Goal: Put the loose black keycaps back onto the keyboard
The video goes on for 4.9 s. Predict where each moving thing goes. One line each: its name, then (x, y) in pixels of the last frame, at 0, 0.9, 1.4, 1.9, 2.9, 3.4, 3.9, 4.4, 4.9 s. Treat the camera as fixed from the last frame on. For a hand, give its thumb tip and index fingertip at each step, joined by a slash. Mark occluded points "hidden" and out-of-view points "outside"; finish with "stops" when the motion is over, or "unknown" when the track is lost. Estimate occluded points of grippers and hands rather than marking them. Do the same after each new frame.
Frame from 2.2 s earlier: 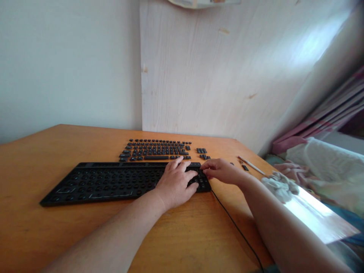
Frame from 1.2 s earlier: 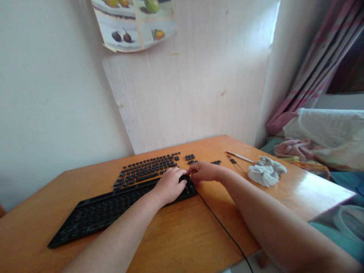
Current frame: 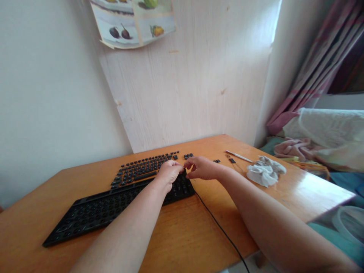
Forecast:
black keycap: (185, 172) (189, 176) (185, 179) stops
left hand: (184, 170)/(182, 168) (174, 175)/(178, 173) (176, 178)/(181, 173) (178, 178)/(183, 173) (179, 177)/(183, 174) (179, 177)/(184, 174) (179, 178)/(185, 175) (177, 176)/(182, 173) (169, 170)/(172, 168)
right hand: (189, 178)/(185, 170) (191, 181)/(187, 175) (191, 182)/(187, 177) (191, 182)/(188, 178) (190, 182)/(188, 180) (191, 182)/(188, 180) (192, 181)/(188, 182) (194, 174)/(189, 175) (196, 181)/(188, 185)

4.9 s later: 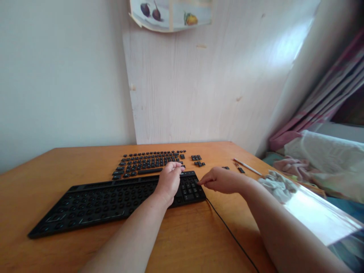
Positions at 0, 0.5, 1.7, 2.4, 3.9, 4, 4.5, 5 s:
small black keycap: hidden hidden hidden (219, 173) (218, 174) (219, 174) (215, 174) (211, 176)
right hand: (209, 186)/(198, 188) (209, 187)/(199, 188) (209, 185)/(199, 187) (225, 160)/(223, 163) (223, 174)/(219, 172) (223, 174)/(219, 172) (218, 176)/(216, 175) (213, 177)/(212, 175)

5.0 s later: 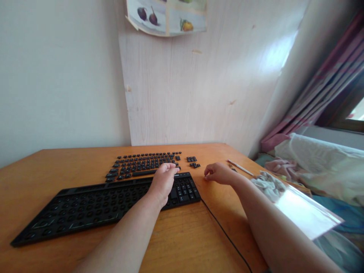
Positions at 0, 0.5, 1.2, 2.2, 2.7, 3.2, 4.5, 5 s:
small black keycap: (206, 177) (207, 177) (191, 175) (178, 184) (178, 184) (178, 184) (180, 184) hidden
left hand: (178, 169)/(178, 168) (179, 169)/(178, 168) (170, 172)/(171, 171) (176, 177)/(174, 173) (177, 180)/(175, 173) (178, 181)/(176, 175) (176, 182)/(175, 174) (176, 182)/(174, 172)
right hand: (208, 178)/(207, 176) (210, 179)/(208, 178) (193, 178)/(192, 177) (181, 186)/(179, 186) (181, 185)/(179, 185) (182, 185)/(179, 186) (188, 175)/(184, 176) (197, 166)/(194, 167)

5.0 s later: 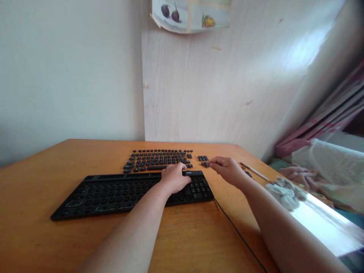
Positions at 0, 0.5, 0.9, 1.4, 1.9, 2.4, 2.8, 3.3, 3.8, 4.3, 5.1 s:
small black keycap: hidden hidden (230, 175) (230, 175) (229, 174) (227, 175) (227, 175) (214, 171) (196, 179) stops
right hand: (211, 164)/(207, 166) (218, 161)/(214, 162) (222, 161)/(217, 161) (231, 168)/(228, 168) (233, 175)/(230, 174) (232, 178)/(229, 175) (231, 178)/(229, 176) (216, 173)/(215, 172) (199, 182)/(198, 181) stops

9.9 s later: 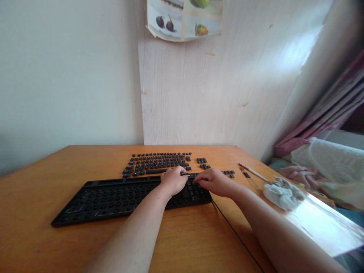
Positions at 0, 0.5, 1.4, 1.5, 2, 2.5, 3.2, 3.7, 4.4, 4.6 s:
small black keycap: hidden hidden hidden hidden hidden hidden (232, 176) (231, 176) (222, 173) (209, 175)
left hand: (185, 177)/(186, 174) (185, 178)/(186, 174) (188, 181)/(186, 174) (187, 181)/(186, 174) (187, 181)/(185, 174) (191, 182)/(185, 174) (190, 178)/(185, 174) stops
right hand: (202, 184)/(194, 186) (203, 185)/(195, 188) (207, 173)/(200, 174) (208, 171)/(201, 171) (210, 169)/(204, 169) (211, 168)/(206, 168) (236, 174)/(233, 173) (235, 178)/(232, 177) (226, 174)/(225, 175) (211, 177)/(210, 177)

